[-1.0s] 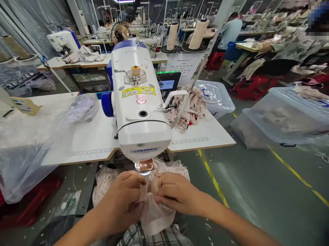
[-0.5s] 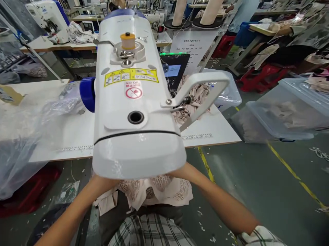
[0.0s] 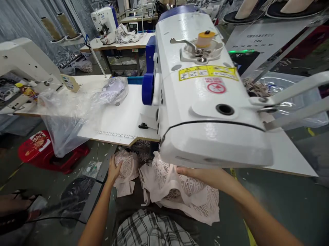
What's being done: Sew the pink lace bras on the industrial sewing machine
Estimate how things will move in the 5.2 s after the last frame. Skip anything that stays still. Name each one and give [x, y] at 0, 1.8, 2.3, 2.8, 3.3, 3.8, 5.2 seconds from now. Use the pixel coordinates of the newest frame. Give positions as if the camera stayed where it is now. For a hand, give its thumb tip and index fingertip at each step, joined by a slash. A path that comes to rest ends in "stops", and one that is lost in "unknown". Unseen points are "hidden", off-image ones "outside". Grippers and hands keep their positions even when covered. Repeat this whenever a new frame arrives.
pink lace bra: [126, 167] [132, 180] stops
pink lace bra: [167, 178] [174, 185] [175, 182] [176, 175] [192, 184] [172, 181] [171, 176]
left hand: [124, 161]/[118, 155] [150, 153]/[146, 154] [150, 150]/[141, 154] [159, 152]/[150, 154] [161, 174]/[160, 164] [162, 157]/[158, 161] [144, 179]/[145, 167]

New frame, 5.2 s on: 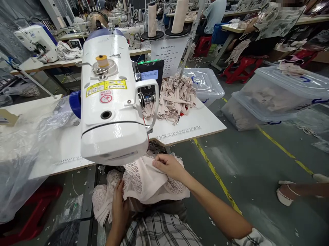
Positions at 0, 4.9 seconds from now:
pink lace bra: [145, 178] [189, 174]
left hand: [125, 193]/[124, 180] [132, 173]/[134, 172]

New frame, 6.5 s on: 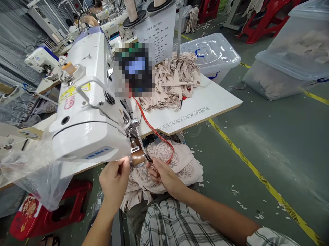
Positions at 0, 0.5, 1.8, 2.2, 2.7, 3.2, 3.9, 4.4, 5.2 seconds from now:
pink lace bra: [170, 163] [170, 163] [170, 163] [170, 163] [170, 163] [170, 163] [170, 163] [170, 163] [163, 162]
black thread snips on a red cord: [149, 159] [158, 158] [190, 145] [147, 165] [196, 138] hidden hidden hidden hidden
left hand: [127, 161]/[127, 163] [127, 154]/[121, 172] [136, 167]/[138, 165] [141, 164]/[142, 167] [131, 156]/[132, 168] [131, 155]/[130, 170] [133, 154]/[130, 172] [134, 155]/[130, 169] [148, 182]/[150, 183]
right hand: [153, 159]/[147, 168] [154, 159]/[150, 164] [180, 157]/[181, 161] [150, 161]/[149, 174] [194, 141]/[196, 137] [190, 146]/[190, 141] [175, 147]/[174, 144] [139, 150]/[134, 152] [172, 145]/[171, 145]

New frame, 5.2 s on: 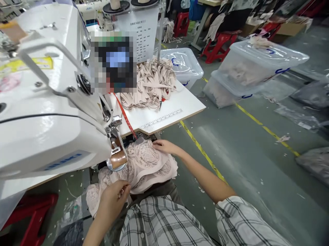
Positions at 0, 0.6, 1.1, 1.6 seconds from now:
pink lace bra: [144, 163] [141, 170] [127, 188] [124, 177]
left hand: [129, 186]/[130, 187] [142, 190]/[145, 184] [112, 172]/[112, 178] unknown
right hand: [153, 146]/[151, 145] [155, 161]/[156, 163] [123, 168]/[131, 171] [119, 155]/[128, 157]

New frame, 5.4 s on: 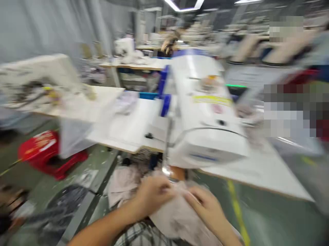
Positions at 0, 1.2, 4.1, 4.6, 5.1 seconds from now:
pink lace bra: [175, 212] [178, 188] [194, 194] [188, 198] [191, 201]
left hand: [177, 195]/[172, 196] [166, 163]/[164, 169] unknown

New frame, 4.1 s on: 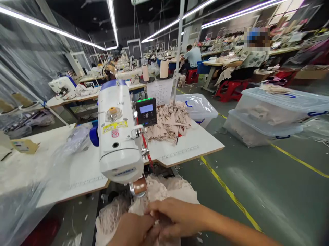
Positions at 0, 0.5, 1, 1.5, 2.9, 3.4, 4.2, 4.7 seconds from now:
pink lace bra: [152, 204] [153, 210] [154, 212] [155, 214] [141, 207] [144, 207] [152, 197] [145, 219]
right hand: outside/[146, 220] [150, 151]/[151, 143] [146, 114]/[150, 108] [160, 231]/[150, 213] [143, 180]/[147, 181] [153, 176]/[152, 162] [172, 174]/[172, 177] [145, 195]/[158, 203]

